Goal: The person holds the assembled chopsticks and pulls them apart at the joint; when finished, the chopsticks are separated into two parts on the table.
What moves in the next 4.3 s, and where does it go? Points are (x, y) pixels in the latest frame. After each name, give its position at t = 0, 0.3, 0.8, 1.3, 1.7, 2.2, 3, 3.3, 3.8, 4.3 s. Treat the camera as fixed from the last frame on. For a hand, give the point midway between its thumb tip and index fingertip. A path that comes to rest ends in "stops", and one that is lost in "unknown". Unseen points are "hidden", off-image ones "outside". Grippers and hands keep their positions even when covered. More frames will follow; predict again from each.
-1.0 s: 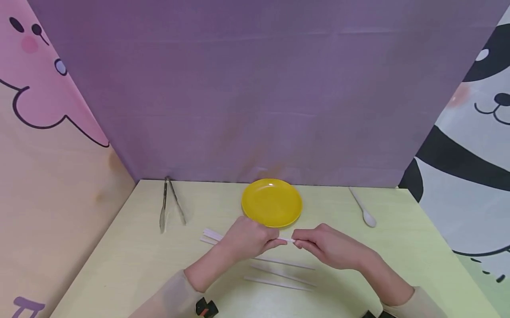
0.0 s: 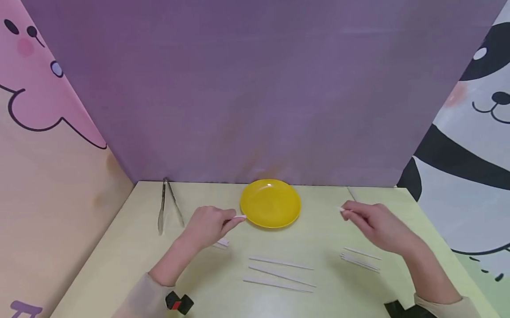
white chopstick handle half: (241, 227) (224, 219) (212, 242) (212, 252) (212, 248) (211, 247) stops
white chopstick tip half: (352, 212) (362, 211) (360, 240) (354, 263) (354, 266) (357, 267) (364, 270) stops
white chopstick handle half: (265, 261) (265, 261) (265, 261) (265, 261) (265, 261) (265, 261) (267, 250) (271, 246) (270, 239) (269, 236)
white chopstick tip half: (297, 267) (297, 267) (297, 267) (297, 267) (297, 267) (297, 267) (299, 252) (303, 248) (302, 242) (300, 238)
right hand: (344, 216) (358, 213) (359, 239) (358, 260) (357, 264) (327, 251) (302, 251) (306, 248) (303, 245) (302, 242)

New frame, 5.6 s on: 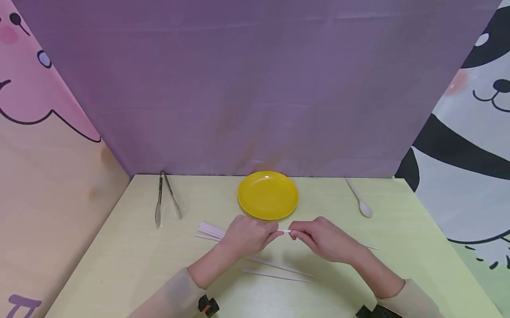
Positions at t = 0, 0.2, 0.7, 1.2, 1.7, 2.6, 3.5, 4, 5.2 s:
white chopstick handle half: (271, 231) (271, 239) (269, 238) (269, 239) (268, 231) (218, 223) (204, 248) (206, 245) (203, 243)
white chopstick tip half: (302, 233) (302, 241) (300, 241) (300, 242) (299, 233) (344, 220) (355, 263) (353, 260) (357, 263)
left hand: (282, 232) (281, 238) (279, 238) (278, 239) (278, 232) (237, 224) (223, 246) (229, 238) (278, 259)
right hand: (302, 237) (301, 242) (300, 241) (299, 242) (298, 235) (343, 221) (358, 261) (351, 252) (297, 264)

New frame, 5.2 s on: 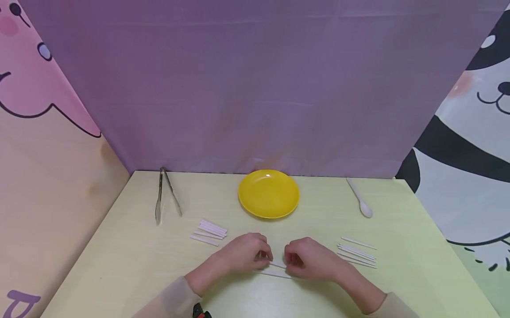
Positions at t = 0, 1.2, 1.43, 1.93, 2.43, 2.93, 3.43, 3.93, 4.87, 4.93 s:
white chopstick handle half: (263, 261) (269, 235) (270, 231) (273, 233) (211, 213) (206, 231) (208, 246) (208, 250) (211, 238) (211, 238)
white chopstick tip half: (296, 270) (301, 238) (302, 234) (305, 237) (358, 220) (376, 232) (364, 256) (357, 266) (353, 258) (353, 259)
left hand: (279, 257) (283, 237) (283, 233) (286, 234) (231, 211) (224, 230) (224, 243) (224, 247) (227, 235) (229, 234)
right hand: (297, 264) (301, 240) (302, 236) (307, 239) (354, 224) (375, 231) (367, 252) (359, 263) (350, 253) (348, 253)

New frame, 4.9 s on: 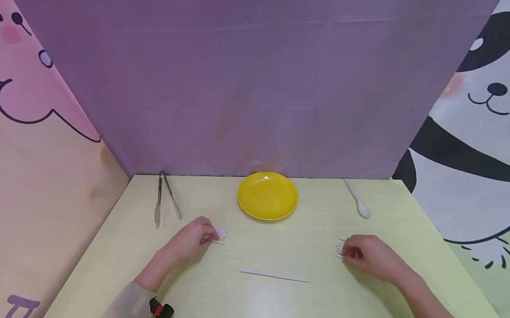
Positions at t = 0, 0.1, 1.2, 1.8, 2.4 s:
white chopstick handle half: (258, 273) (258, 273) (257, 272) (263, 241) hidden
white chopstick tip half: (292, 279) (292, 279) (290, 277) (294, 243) hidden
left hand: (226, 237) (228, 236) (268, 268) (275, 243) unknown
right hand: (349, 253) (346, 253) (291, 270) (296, 247) unknown

